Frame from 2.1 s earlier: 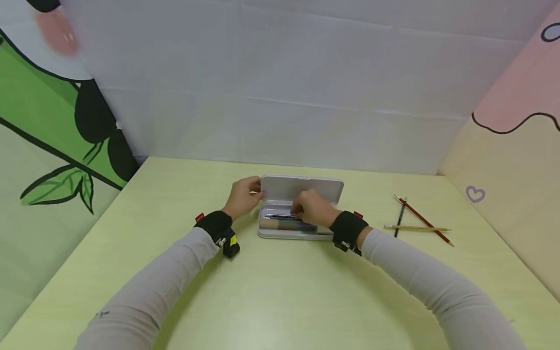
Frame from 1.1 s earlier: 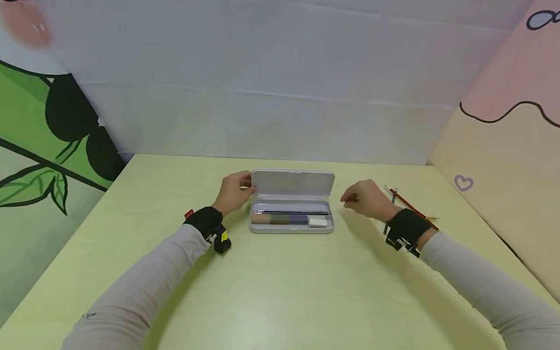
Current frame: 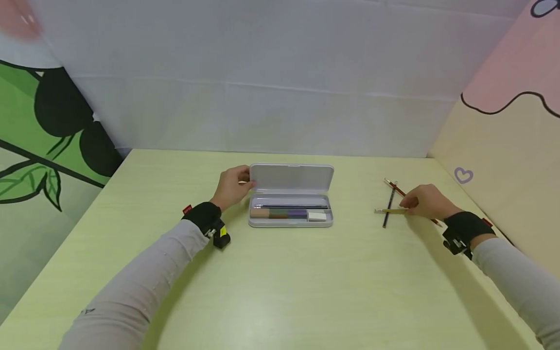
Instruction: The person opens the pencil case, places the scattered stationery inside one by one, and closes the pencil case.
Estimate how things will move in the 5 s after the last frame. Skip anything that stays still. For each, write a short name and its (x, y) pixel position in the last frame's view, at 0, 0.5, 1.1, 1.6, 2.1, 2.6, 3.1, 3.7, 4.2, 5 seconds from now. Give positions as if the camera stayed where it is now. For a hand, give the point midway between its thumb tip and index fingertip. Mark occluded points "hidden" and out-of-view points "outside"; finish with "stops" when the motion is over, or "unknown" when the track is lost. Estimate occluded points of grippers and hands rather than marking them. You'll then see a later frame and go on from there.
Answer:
yellow pencil: (405, 211) (407, 211) (397, 199) (383, 194) (364, 190) (346, 188) (328, 189) (313, 190) (303, 192) (289, 207)
right hand: (394, 210) (395, 212) (382, 201) (364, 196) (344, 193) (328, 191) (312, 191) (298, 192) (289, 193) (278, 203)

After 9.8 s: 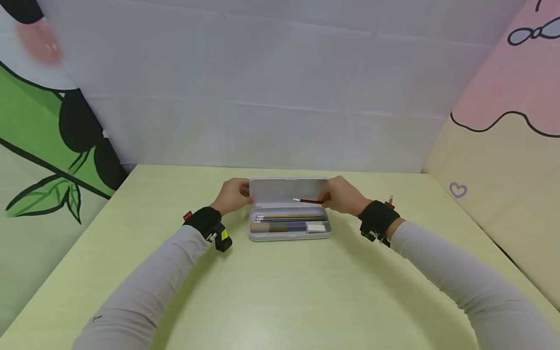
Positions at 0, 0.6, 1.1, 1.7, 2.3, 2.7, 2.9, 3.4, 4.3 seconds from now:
red pencil: (327, 203) (300, 207) (291, 211) stops
dark blue patterned pencil: hidden (386, 217) (386, 217) (386, 217) (386, 217) (386, 217) (386, 217) (383, 220) (383, 203)
right hand: (311, 205) (285, 208) (277, 212) (280, 214) (288, 208) (330, 202) (350, 203) (374, 216) (371, 200)

